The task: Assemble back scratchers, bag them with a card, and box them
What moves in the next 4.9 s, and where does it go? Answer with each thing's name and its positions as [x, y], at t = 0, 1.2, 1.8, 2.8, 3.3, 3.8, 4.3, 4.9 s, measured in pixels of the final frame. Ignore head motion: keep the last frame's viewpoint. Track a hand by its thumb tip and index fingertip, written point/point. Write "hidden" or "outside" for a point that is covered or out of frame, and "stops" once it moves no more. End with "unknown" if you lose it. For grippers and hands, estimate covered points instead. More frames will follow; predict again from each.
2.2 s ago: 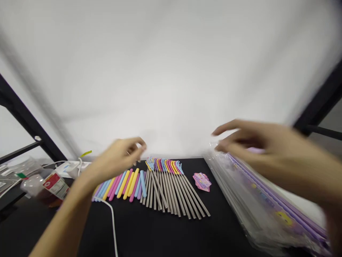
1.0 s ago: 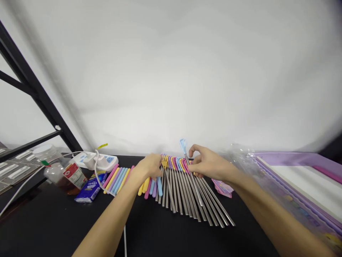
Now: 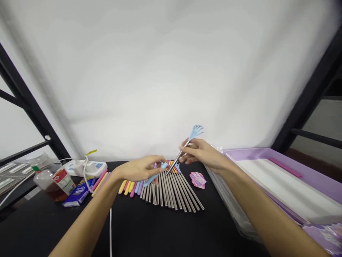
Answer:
metal scratcher rod with blue claw: [182, 151] [193, 151] [185, 159] [179, 167] [177, 169] [180, 173] [180, 173] [181, 166]
light blue handle grip: [155, 175] [167, 166] [158, 160] [158, 168] [161, 170] [161, 173] [160, 175] [143, 167]
left hand: [167, 169]/[170, 167] [176, 162]/[176, 177] [165, 163]/[170, 159] [169, 171]/[169, 174] [172, 171]/[172, 177] [173, 175]/[172, 175] [175, 177]/[170, 183] [169, 169]/[170, 169]
right hand: [178, 148]/[182, 148] [187, 156]/[188, 157] [192, 163]/[196, 169] [182, 170]/[181, 174] [178, 171]/[182, 175] [181, 173]/[186, 178] [182, 173]/[187, 177] [189, 168]/[197, 174]

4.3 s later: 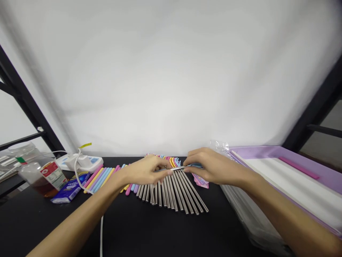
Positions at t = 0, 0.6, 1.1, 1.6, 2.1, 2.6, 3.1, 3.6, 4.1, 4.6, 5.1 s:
metal scratcher rod with blue claw: [182, 168] [184, 161] [185, 154] [184, 154] [178, 153] [183, 149] [188, 150] [186, 152] [181, 157] [174, 147] [173, 148]
light blue handle grip: [159, 171] [140, 161] [125, 153] [109, 148] [76, 143] [77, 142] [103, 144] [130, 153] [130, 143] [130, 131] [114, 139]
left hand: [176, 173]/[170, 180] [169, 164]/[170, 165] [161, 154]/[158, 158] [170, 155]/[164, 154] [159, 151]/[157, 154] [142, 145]/[141, 147] [146, 144]/[141, 150] [133, 144]/[127, 153] [169, 159]/[165, 158] [146, 142]/[149, 139] [135, 135]/[138, 145]
right hand: [184, 169]/[189, 174] [192, 164]/[201, 171] [200, 158]/[221, 160] [191, 156]/[210, 165] [190, 152]/[204, 166] [217, 150]/[230, 162] [209, 149]/[218, 160] unknown

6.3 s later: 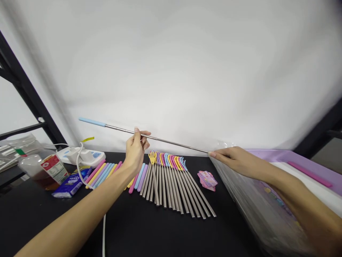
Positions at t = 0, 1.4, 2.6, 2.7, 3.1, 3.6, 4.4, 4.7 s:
metal scratcher rod with blue claw: [170, 141] [178, 149] [238, 163] [217, 156] [195, 152] [181, 150] [182, 154] [180, 151]
light blue handle grip: [92, 122] [98, 130] [140, 139] [138, 135] [129, 141] [129, 138] stops
left hand: [138, 126]/[150, 135] [149, 134]/[153, 136] [162, 137]/[173, 139] [157, 134]/[169, 136] [148, 137]/[160, 136] [152, 139]/[163, 137] [151, 136]/[164, 138] [144, 133]/[157, 136]

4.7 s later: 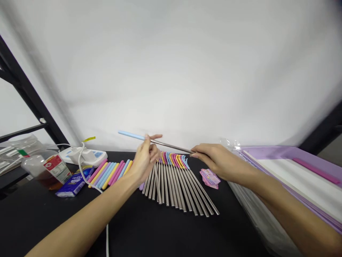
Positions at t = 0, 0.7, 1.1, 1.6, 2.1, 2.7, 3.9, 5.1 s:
metal scratcher rod with blue claw: [182, 149] [172, 145] [161, 138] [157, 148] [180, 153] [200, 152] [207, 165] [206, 153]
light blue handle grip: [131, 135] [79, 125] [73, 118] [69, 138] [107, 153] [162, 148] [182, 164] [182, 160]
left hand: [145, 132]/[158, 135] [149, 129]/[164, 136] [137, 126]/[151, 131] [164, 139]/[177, 145] [153, 138]/[163, 146] [150, 138]/[156, 144] [192, 168]/[190, 172] [196, 160]/[193, 168]
right hand: [194, 154]/[192, 160] [197, 150]/[198, 156] [202, 152]/[218, 159] [199, 154]/[212, 164] [204, 150]/[212, 160] [208, 149]/[216, 159] [250, 169]/[248, 166] [250, 160]/[247, 153]

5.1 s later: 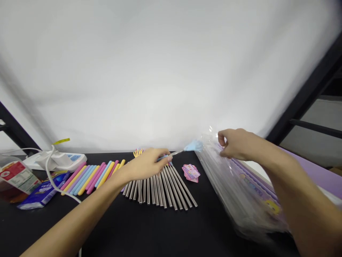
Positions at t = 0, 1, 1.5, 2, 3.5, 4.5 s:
metal scratcher rod with blue claw: [185, 149] [164, 115] [175, 124] [187, 150] [152, 138] [135, 128]
light blue handle grip: [162, 158] [165, 157] [197, 134] hidden [180, 157] [161, 148]
clear plastic bag: [224, 168] [165, 145] [160, 147] [155, 143] [150, 135] [144, 135]
left hand: [175, 156]/[173, 165] [169, 136]/[173, 131] [156, 132]/[149, 122] [159, 138]/[148, 124] [155, 131]/[153, 124] [161, 134]/[158, 126]
right hand: [225, 154]/[222, 147] [164, 158]/[162, 150] [194, 140]/[194, 143] [206, 151]/[212, 154] [191, 172]/[184, 159] [178, 164]/[177, 152]

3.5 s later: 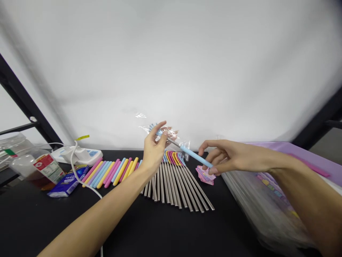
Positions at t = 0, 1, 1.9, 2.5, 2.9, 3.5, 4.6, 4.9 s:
metal scratcher rod with blue claw: [167, 137] [151, 126] [155, 132] [163, 130] [166, 141] [180, 168] [187, 192] [187, 195]
light blue handle grip: [196, 157] [177, 147] [177, 150] [186, 160] [191, 170] [194, 224] [191, 239] [190, 241]
clear plastic bag: [165, 133] [160, 133] [162, 137] [169, 138] [176, 150] [193, 203] [192, 212] [192, 212]
small pink and purple card: hidden hidden hidden hidden hidden [204, 172] [200, 148] [194, 146]
left hand: [171, 130]/[168, 123] [177, 133]/[173, 125] [174, 134]/[170, 126] [186, 142]/[185, 137] [166, 128]/[164, 123] [180, 151]/[179, 130] [192, 174]/[193, 145] [194, 173]/[194, 144]
right hand: [210, 173]/[200, 160] [195, 164]/[192, 152] [198, 167]/[195, 159] [191, 163]/[192, 150] [196, 175]/[198, 170] [203, 168]/[205, 167] [205, 157]/[196, 143] [201, 149]/[188, 141]

